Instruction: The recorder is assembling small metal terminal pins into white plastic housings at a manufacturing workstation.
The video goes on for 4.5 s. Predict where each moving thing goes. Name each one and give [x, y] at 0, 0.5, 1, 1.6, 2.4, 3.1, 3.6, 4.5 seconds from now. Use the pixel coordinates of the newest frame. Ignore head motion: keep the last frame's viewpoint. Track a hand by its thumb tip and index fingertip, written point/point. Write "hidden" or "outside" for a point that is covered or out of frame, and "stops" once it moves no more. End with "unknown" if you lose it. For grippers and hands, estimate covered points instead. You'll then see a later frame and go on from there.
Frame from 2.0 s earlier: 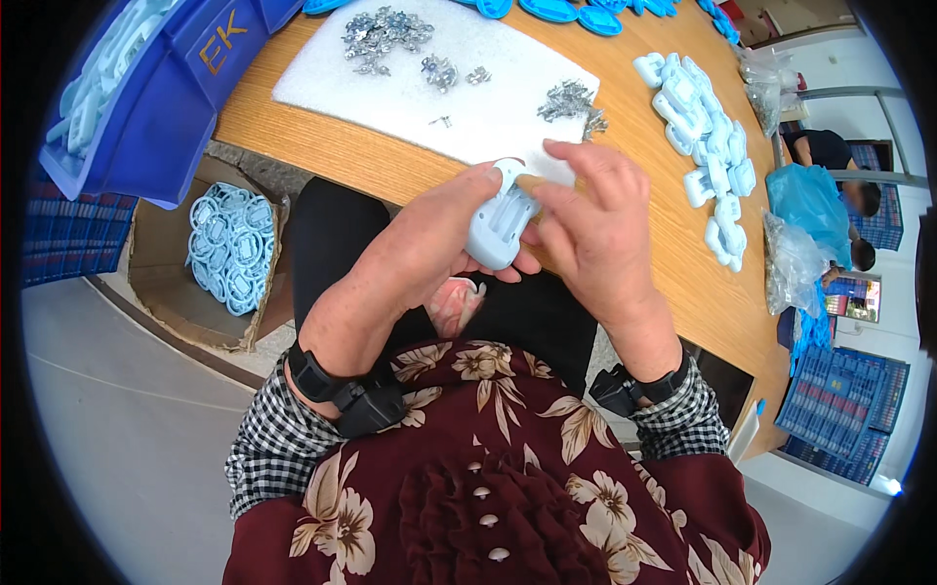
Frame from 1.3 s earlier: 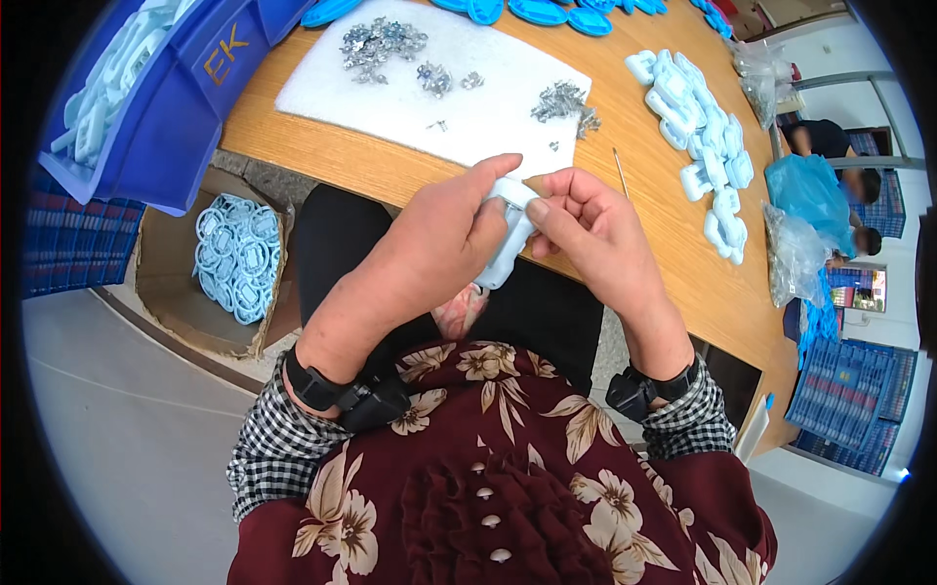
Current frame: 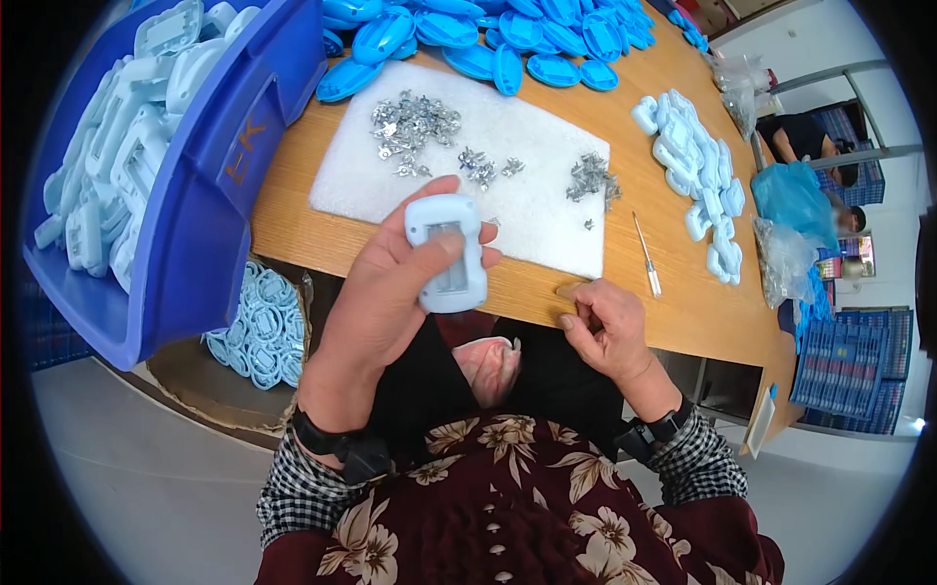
pale blue-white plastic housing: [447, 253] [425, 244] [428, 238] [430, 241] [472, 260] [513, 280] [502, 304] [516, 314]
small metal terminal plate: hidden hidden hidden [492, 122] [517, 256] [509, 269] [504, 279] hidden
left hand: [448, 232]/[454, 184] [427, 219]/[437, 174] [372, 198]/[442, 175] [412, 202]/[447, 178] [522, 270]/[491, 207] [544, 293]/[541, 243] [462, 248]/[523, 243] [496, 263]/[527, 260]
right hand: [562, 316]/[571, 299] [568, 264]/[570, 251] [465, 126]/[464, 112] [501, 125]/[509, 127] [536, 255]/[532, 246] [567, 292]/[571, 285] [545, 286]/[548, 273] [555, 307]/[558, 300]

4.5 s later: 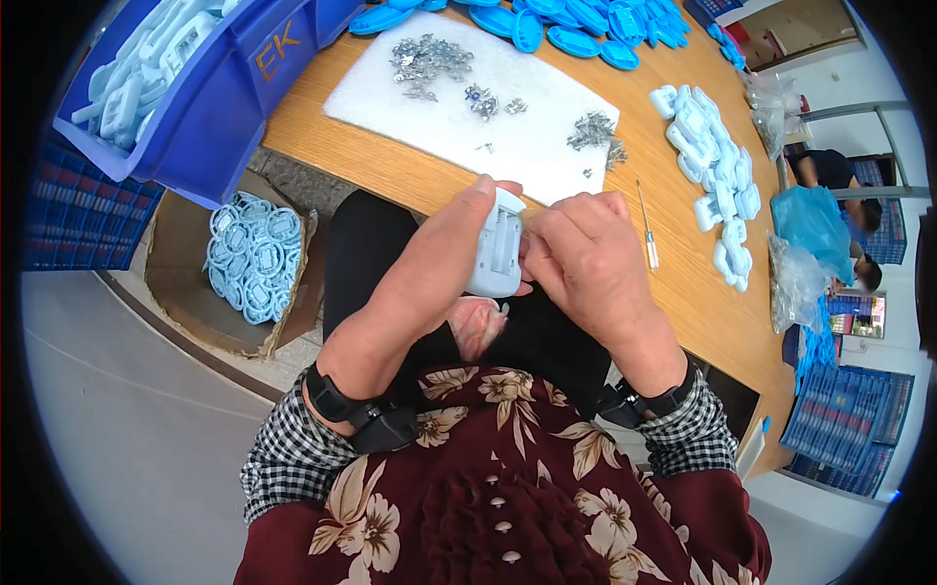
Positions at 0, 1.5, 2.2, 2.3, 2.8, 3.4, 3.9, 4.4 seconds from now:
pale blue-white plastic housing: [498, 244] [517, 274] [479, 250] [492, 238] [516, 285] [494, 229] [512, 214] [504, 221]
small metal terminal pin: [587, 173] [587, 173] [587, 173] [587, 173] [587, 173] [573, 198] [554, 228] [552, 226]
left hand: [482, 182]/[519, 196] [508, 241]/[526, 203] [486, 210]/[536, 213] [492, 203]/[535, 187] [525, 274]/[536, 229] [526, 227]/[525, 184] [549, 228]/[537, 170] [533, 214]/[528, 180]
right hand: [537, 240]/[541, 229] [538, 243]/[535, 231] [544, 260]/[544, 247] [541, 279]/[548, 256] [548, 305]/[542, 269] [583, 204]/[590, 197] [567, 236]/[568, 230] [563, 227]/[554, 228]

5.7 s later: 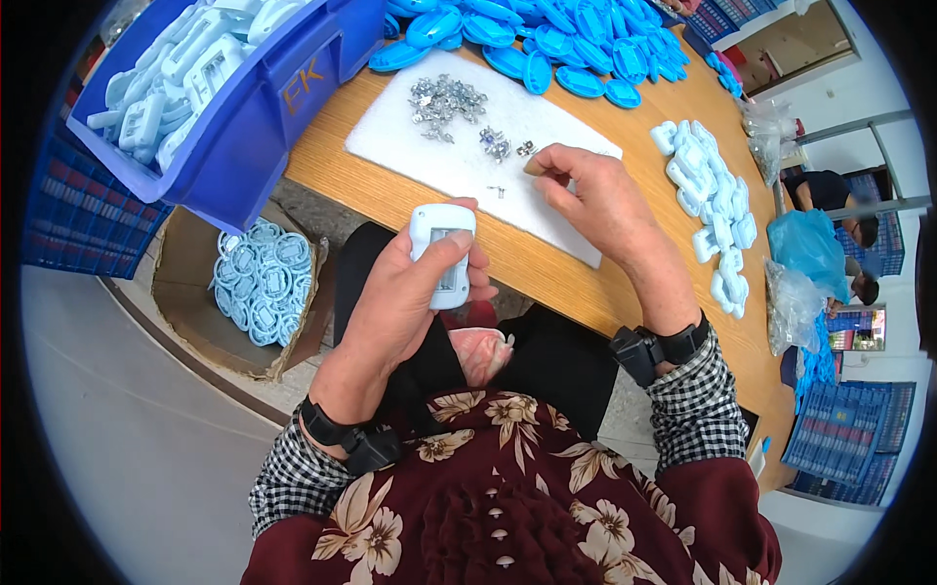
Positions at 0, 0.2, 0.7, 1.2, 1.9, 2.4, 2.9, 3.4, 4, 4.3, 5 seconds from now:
pale blue-white plastic housing: [442, 256] [437, 244] [445, 250] [449, 251] [459, 257] [454, 256] [455, 252] [477, 262] [489, 267] [501, 277] [488, 289]
small metal terminal pin: [496, 190] [498, 191] [525, 182] [548, 175] [535, 183] [535, 185] [540, 187] [487, 231] hidden hidden hidden
left hand: [460, 232]/[472, 209] [457, 222]/[466, 197] [459, 221]/[473, 205] [433, 205]/[475, 204] [433, 203]/[483, 205] [424, 206]/[484, 207] [424, 204]/[482, 203] [448, 213]/[501, 222] [463, 217]/[505, 226] [485, 233]/[521, 231] [495, 256]/[530, 264]
right hand: [540, 181]/[537, 174] [517, 191]/[510, 185] [560, 172]/[565, 172] [559, 182]/[556, 175] [545, 184]/[545, 181] [548, 184]/[551, 180] [554, 190]/[566, 186] [509, 238]/[521, 232] [526, 250]/[510, 227] [533, 241]/[524, 221] [529, 275]/[525, 262]

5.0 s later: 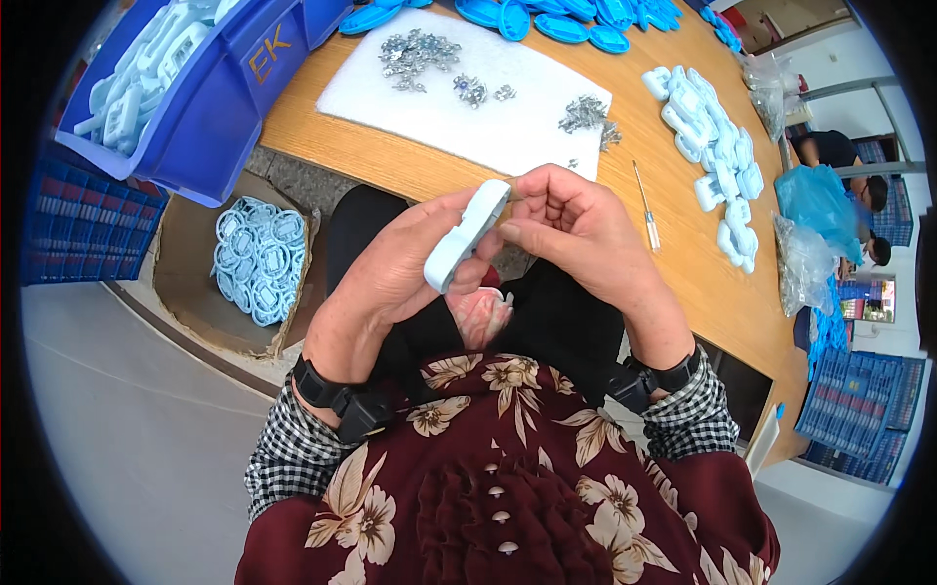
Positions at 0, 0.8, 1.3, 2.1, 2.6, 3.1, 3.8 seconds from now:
pale blue-white plastic housing: hidden hidden hidden hidden hidden [736, 96] [436, 207]
left hand: [471, 199]/[513, 207] [462, 203]/[519, 231] unknown
right hand: [510, 217]/[507, 205] [516, 221]/[513, 203] [558, 242]/[542, 231] [643, 243]/[637, 239] [644, 242]/[637, 236] [643, 240]/[638, 235] [578, 167]/[582, 150]

